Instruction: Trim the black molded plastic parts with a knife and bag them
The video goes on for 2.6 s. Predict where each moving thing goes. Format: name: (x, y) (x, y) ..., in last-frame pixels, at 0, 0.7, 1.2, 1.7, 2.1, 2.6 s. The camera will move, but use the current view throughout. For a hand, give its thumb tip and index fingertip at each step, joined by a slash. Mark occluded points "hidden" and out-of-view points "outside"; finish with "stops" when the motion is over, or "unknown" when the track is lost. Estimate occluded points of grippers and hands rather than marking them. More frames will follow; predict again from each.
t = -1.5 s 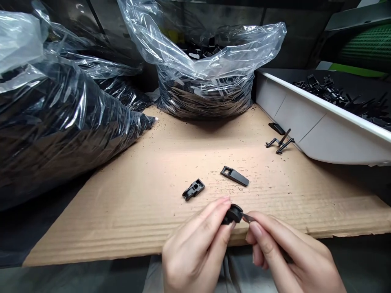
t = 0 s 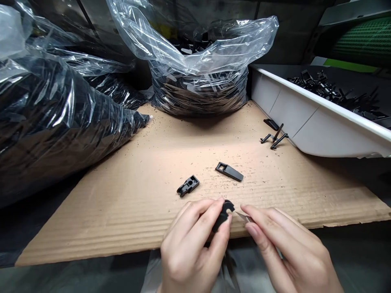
trimming knife with cream handle: (246, 218) (245, 212) (235, 213) (249, 208) (261, 231) (251, 218)
black plastic clip with rounded notched end: (224, 213) (225, 211) (222, 213) (222, 214) (229, 215) (230, 222)
left hand: (222, 217)/(227, 206) (223, 218)/(231, 206) (220, 213)/(222, 204) (223, 217)/(224, 205) (227, 224)/(230, 204) (215, 224)/(233, 211)
right hand: (253, 233)/(240, 213) (256, 223)/(240, 215) (244, 228)/(231, 220) (244, 220)/(237, 220) (240, 219)/(231, 207) (252, 226)/(241, 226)

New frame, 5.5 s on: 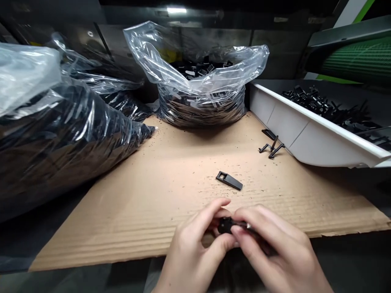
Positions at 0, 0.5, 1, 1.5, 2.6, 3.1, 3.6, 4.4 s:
trimming knife with cream handle: (260, 238) (245, 218) (275, 236) (247, 217) (250, 224) (246, 235) (255, 233) (250, 235)
black plastic clip with rounded notched end: (227, 225) (228, 219) (229, 220) (231, 225) (232, 216) (233, 225) (232, 228) (236, 234)
left hand: (232, 230)/(241, 207) (238, 224)/(246, 216) (239, 228)/(246, 220) (242, 240)/(245, 236) (235, 223)/(249, 211) (234, 232)/(250, 220) (217, 230)/(236, 215) (221, 236)/(241, 219)
right hand: (240, 230)/(227, 219) (249, 225)/(236, 220) (267, 235)/(254, 230) (256, 232)/(241, 216) (257, 236)/(241, 219) (253, 248)/(250, 264) (258, 243)/(246, 250) (255, 242)/(259, 270)

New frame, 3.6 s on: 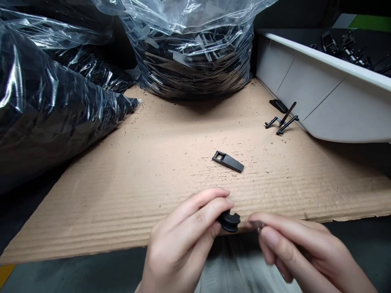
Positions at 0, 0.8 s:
black plastic clip with rounded notched end: (228, 221) (233, 227)
left hand: (210, 220)/(233, 206) (216, 226)/(240, 211)
right hand: (260, 237)/(245, 245) (256, 237)/(260, 269)

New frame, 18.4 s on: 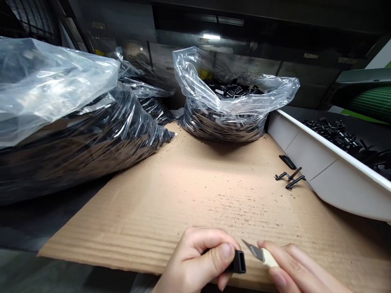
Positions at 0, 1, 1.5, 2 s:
trimming knife with cream handle: hidden outside outside (260, 198)
black molded sprue with attached parts: hidden hidden outside (242, 220)
left hand: (235, 249)/(238, 273) (275, 72)/(251, 80) unknown

